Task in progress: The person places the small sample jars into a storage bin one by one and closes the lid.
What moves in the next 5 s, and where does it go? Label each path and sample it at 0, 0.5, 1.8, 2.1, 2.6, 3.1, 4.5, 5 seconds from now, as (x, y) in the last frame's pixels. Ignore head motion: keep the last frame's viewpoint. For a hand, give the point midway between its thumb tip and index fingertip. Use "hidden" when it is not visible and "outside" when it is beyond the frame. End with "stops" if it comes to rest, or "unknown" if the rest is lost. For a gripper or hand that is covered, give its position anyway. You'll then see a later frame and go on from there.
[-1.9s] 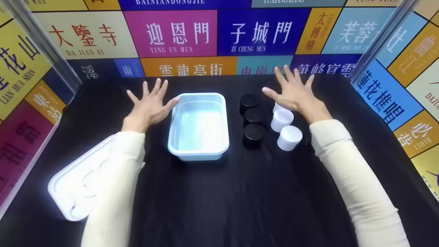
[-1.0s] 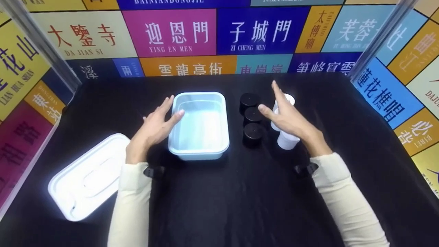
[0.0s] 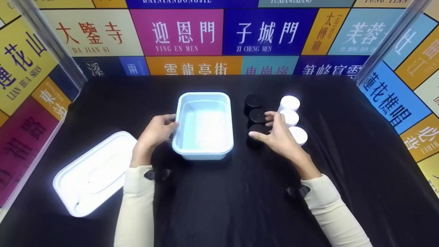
small black jar: (257, 134) (257, 135) (255, 122) (252, 112) (239, 99) (221, 100) (201, 106) (193, 111)
right hand: (263, 121) (261, 123) (255, 117) (252, 106) (239, 94) (224, 92) (206, 99) (199, 105)

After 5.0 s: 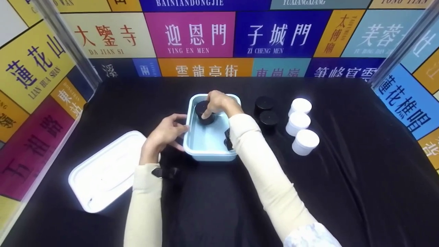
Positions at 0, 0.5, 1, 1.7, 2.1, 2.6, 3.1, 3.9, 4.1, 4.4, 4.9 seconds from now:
small black jar: (268, 121) (268, 121) (268, 121) (268, 121) (268, 121) (268, 121) (268, 120) (270, 117) (271, 112) (269, 108) (260, 102)
right hand: (210, 106) (211, 111) (212, 102) (232, 97) (255, 100) (269, 103) (271, 113) (272, 111) (274, 107) (274, 103) (264, 96)

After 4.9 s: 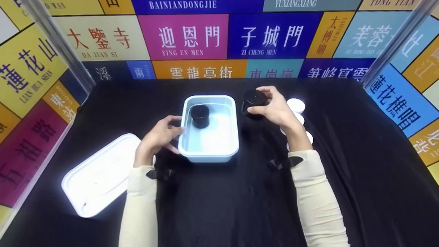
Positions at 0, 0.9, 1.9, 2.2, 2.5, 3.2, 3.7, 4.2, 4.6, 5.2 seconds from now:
small black jar: (254, 102) (228, 95) (208, 121) (203, 125) (199, 127) (198, 131) stops
right hand: (258, 97) (232, 89) (213, 116) (208, 120) (205, 122) (207, 122) (207, 114) (218, 105) (240, 98) (255, 96)

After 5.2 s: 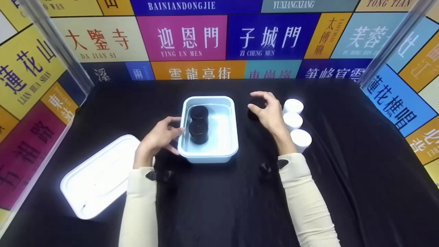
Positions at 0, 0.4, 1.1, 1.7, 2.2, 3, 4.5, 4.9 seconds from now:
small black jar: (256, 108) (256, 108) (256, 108) (256, 105) (250, 98) (234, 107) (198, 143) (197, 143)
right hand: (254, 96) (260, 98) (263, 101) (261, 98) (254, 90) (237, 99) (203, 140) (203, 140)

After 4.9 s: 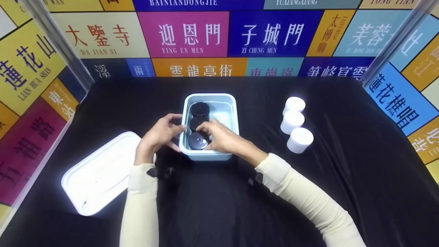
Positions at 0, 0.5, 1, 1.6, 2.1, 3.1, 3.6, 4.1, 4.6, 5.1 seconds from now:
small white jar: (300, 140) (300, 140) (300, 140) (300, 140) (300, 140) (301, 140) (300, 140) (293, 129) (279, 117) (253, 112)
right hand: (205, 138) (211, 132) (237, 125) (268, 122) (297, 123) (305, 135) (303, 137) (297, 124) (280, 110) (256, 104)

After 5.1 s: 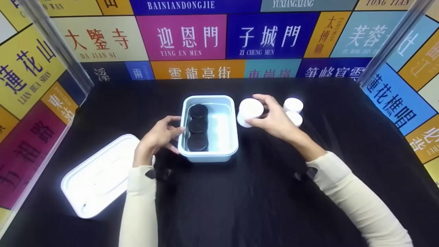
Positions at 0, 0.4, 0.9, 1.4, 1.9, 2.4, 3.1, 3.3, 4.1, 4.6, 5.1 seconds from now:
small white jar: (250, 113) (235, 104) (225, 102) (219, 105) (217, 108) (216, 113) stops
right hand: (254, 105) (238, 98) (228, 97) (223, 102) (221, 103) (221, 109) (222, 109) (222, 108) (245, 102) (271, 106) (290, 105)

